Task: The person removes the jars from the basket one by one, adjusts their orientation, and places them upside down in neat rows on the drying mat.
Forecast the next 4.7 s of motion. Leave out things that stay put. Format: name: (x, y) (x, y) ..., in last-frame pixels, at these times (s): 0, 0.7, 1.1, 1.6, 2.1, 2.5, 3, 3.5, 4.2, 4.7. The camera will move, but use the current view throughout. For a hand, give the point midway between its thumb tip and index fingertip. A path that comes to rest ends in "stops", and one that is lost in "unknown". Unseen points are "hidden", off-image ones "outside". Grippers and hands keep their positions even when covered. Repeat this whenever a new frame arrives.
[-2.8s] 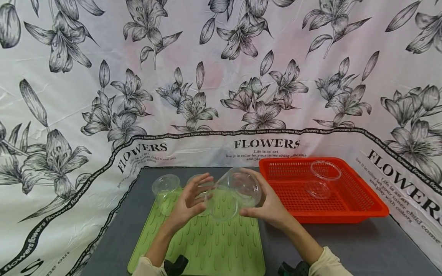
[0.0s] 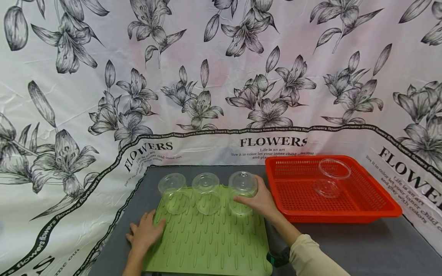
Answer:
right hand: (245, 185) (245, 184) (245, 184) (247, 182) (251, 172) (256, 169) (269, 165) (289, 162) (324, 160) (336, 162)

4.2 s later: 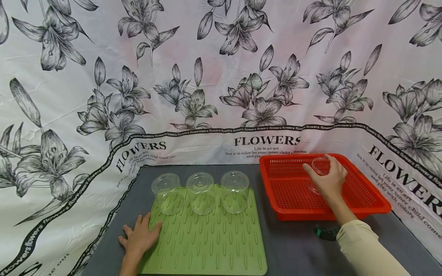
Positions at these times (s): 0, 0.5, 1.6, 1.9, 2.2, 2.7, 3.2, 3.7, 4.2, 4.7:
clear plastic jar: (323, 176) (323, 176) (323, 176) (322, 176) (321, 176) (323, 174) (323, 173) (319, 169) (309, 161) (300, 159)
right hand: (317, 159) (329, 161) (332, 165) (332, 167) (329, 166) (332, 163) (333, 162) (327, 158) (317, 150) (309, 148)

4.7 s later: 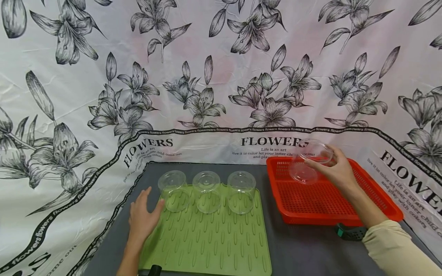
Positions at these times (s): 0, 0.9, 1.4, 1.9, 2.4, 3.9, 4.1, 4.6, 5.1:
clear plastic jar: (311, 162) (297, 164) (288, 168) (282, 171) (273, 176) (247, 204) (244, 206) (239, 210) (238, 206)
left hand: (161, 192) (176, 183) (182, 180) (187, 179) (194, 180) (242, 198) (244, 203) (244, 207) (238, 202)
right hand: (319, 151) (306, 151) (297, 155) (289, 159) (280, 165) (252, 198) (249, 203) (245, 206) (254, 200)

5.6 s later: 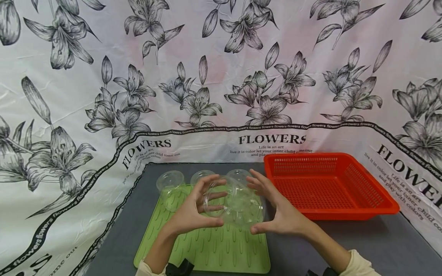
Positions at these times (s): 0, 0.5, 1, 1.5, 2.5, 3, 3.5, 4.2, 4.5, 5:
clear plastic jar: (232, 202) (232, 200) (231, 199) (231, 200) (232, 212) (234, 215) (233, 210) (228, 204) stops
left hand: (225, 196) (219, 193) (218, 193) (212, 191) (234, 209) (235, 215) (231, 209) (224, 206) stops
right hand: (254, 198) (253, 200) (251, 202) (250, 200) (244, 212) (240, 214) (243, 205) (244, 200) (241, 199) (239, 198)

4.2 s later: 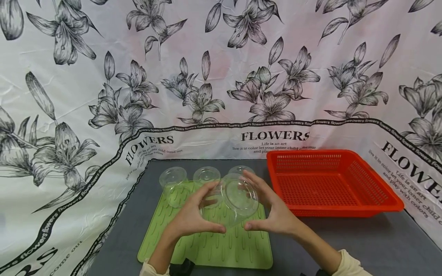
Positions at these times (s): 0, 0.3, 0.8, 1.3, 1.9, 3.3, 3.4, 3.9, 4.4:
clear plastic jar: (231, 201) (230, 201) (229, 202) (228, 202) (225, 206) (207, 212) (206, 212) (202, 212) (205, 219)
left hand: (227, 203) (227, 204) (227, 204) (224, 204) (179, 196) (166, 212) (166, 212) unknown
right hand: (247, 196) (244, 196) (242, 195) (240, 195) (236, 197) (216, 203) (215, 203) (210, 202) (212, 208)

